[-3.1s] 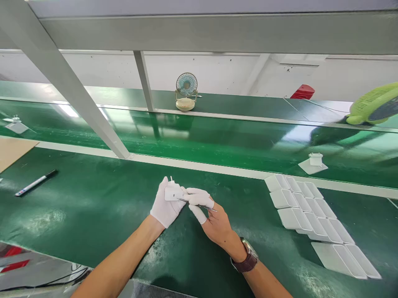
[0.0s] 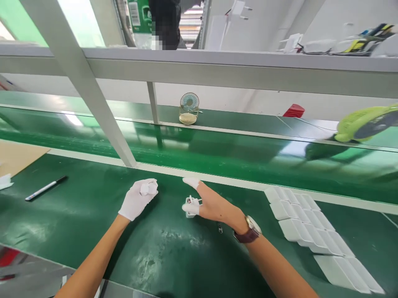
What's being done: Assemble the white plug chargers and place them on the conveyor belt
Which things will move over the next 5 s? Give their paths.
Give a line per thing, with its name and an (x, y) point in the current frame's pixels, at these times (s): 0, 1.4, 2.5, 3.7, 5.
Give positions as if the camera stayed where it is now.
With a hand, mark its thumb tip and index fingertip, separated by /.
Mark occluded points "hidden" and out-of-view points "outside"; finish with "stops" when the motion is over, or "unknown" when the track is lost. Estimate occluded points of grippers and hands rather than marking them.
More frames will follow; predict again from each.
white plug charger: (148, 189) (103, 148) stops
white charger shell: (192, 207) (188, 210) (189, 215) (184, 208) (176, 201)
circuit board with white plug cap: (190, 204) (192, 210) (199, 215) (199, 207) (219, 228)
left hand: (157, 193)/(155, 181) (193, 211)/(196, 202) (190, 218)/(192, 203) (180, 204)/(181, 206) (212, 234)/(210, 214)
right hand: (185, 205)/(181, 177) (194, 225)/(188, 228) (197, 228)/(198, 222) (206, 213)/(208, 222) (218, 233)/(214, 243)

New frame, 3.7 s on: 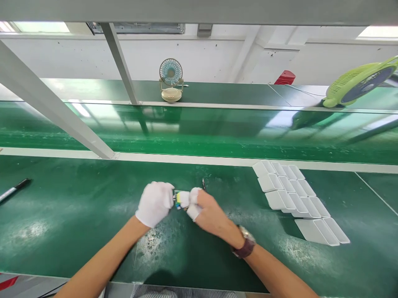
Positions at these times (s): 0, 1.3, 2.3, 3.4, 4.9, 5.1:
white charger shell: (169, 198) (161, 191) stops
circuit board with white plug cap: (182, 199) (204, 220) (186, 216) stops
left hand: (166, 192)/(168, 194) (197, 227)/(193, 207) (183, 213)/(187, 201) (183, 211)/(185, 200) (187, 213)/(186, 202) (187, 213)/(187, 202)
right hand: (193, 200)/(195, 209) (205, 223)/(201, 233) (196, 216)/(185, 214) (194, 213)/(182, 211) (197, 215)/(187, 215) (196, 214)/(186, 215)

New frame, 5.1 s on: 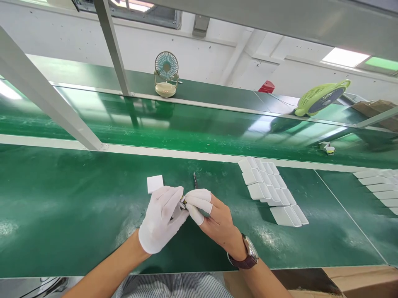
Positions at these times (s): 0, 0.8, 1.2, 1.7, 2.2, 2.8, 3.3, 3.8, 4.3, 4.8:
right hand: (192, 203)/(184, 202) (190, 203)/(182, 201) (190, 203)/(182, 200) (190, 202)/(182, 199) (190, 203)/(181, 201) (192, 204)/(182, 199) (198, 203)/(191, 194) (196, 200)/(190, 194) (187, 218)/(187, 195) (207, 194)/(192, 189)

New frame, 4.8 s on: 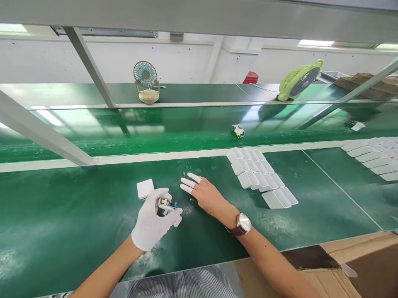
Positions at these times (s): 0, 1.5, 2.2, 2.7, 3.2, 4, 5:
circuit board with white plug cap: (168, 206) (173, 216) (173, 217) (174, 218) (173, 213) (186, 190) (181, 202)
circuit board with white plug cap: (239, 131) (239, 131) (239, 131) (239, 131) (239, 131) (169, 136) (212, 179)
black tweezers: (188, 188) (178, 210) (178, 211) (179, 213) (198, 184) (213, 189) (213, 189)
left hand: (175, 205)/(169, 189) (176, 211)/(176, 211) (177, 216)/(174, 218) (182, 217)/(176, 219) (178, 209)/(166, 216) (172, 140)/(172, 130) (150, 198)/(151, 180)
right hand: (196, 191)/(181, 188) (187, 217)/(181, 222) (186, 220)/(168, 222) (187, 222)/(174, 224) (198, 187)/(194, 181) (187, 194)/(178, 182) (185, 209)/(178, 196)

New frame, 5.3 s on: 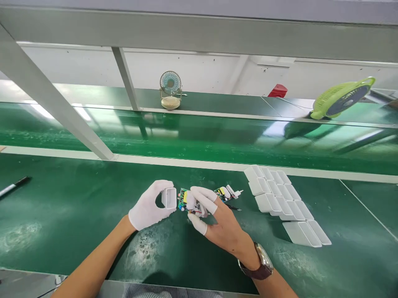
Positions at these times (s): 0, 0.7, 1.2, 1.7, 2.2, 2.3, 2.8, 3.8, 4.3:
white charger shell: (169, 198) (167, 204) (168, 204) (166, 204) (166, 204) (167, 205) (161, 203) (150, 197) (159, 203)
circuit board with white plug cap: (188, 201) (177, 203) (177, 203) (176, 203) (174, 203) (175, 204) (162, 207) (157, 200) (162, 200)
left hand: (172, 203)/(172, 185) (173, 209)/(173, 189) (172, 211)/(173, 190) (172, 209)/(172, 190) (173, 210)/(172, 190) (174, 211)/(173, 191) (169, 209)/(173, 198) (153, 201)/(155, 190) (157, 219)/(156, 185)
right hand: (196, 212)/(190, 189) (186, 213)/(175, 193) (186, 213)/(175, 193) (184, 212)/(173, 193) (182, 212)/(171, 192) (180, 213)/(169, 193) (180, 206)/(174, 194) (162, 211)/(155, 202) (167, 209)/(159, 206)

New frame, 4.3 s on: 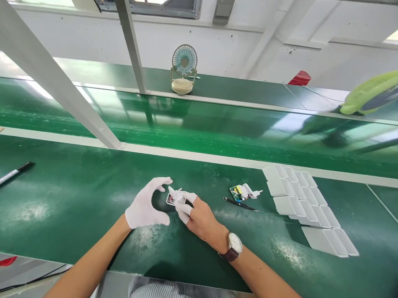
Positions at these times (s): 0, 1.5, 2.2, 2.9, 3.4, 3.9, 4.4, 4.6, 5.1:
white charger shell: (172, 199) (175, 197) (198, 199) (189, 198) (190, 200) (192, 200) (192, 201) (190, 201) (176, 190)
circuit board with white plug cap: (175, 197) (166, 199) (196, 180) (194, 178) (195, 180) (188, 180) (189, 180) (190, 179) (189, 187)
left hand: (172, 218)/(169, 181) (153, 185)/(157, 184) (197, 202)/(197, 182) (180, 186)/(186, 184) (183, 195)/(191, 185) (183, 192)/(190, 186) (183, 191)/(190, 187) (183, 192)/(189, 185) (188, 187)/(187, 179)
right hand: (181, 207)/(172, 203) (180, 204)/(174, 195) (201, 191)/(191, 188) (195, 190)/(187, 190) (195, 192)/(188, 192) (194, 190)/(183, 196) (194, 190)/(183, 196) (194, 191)/(185, 193) (199, 199)/(195, 186)

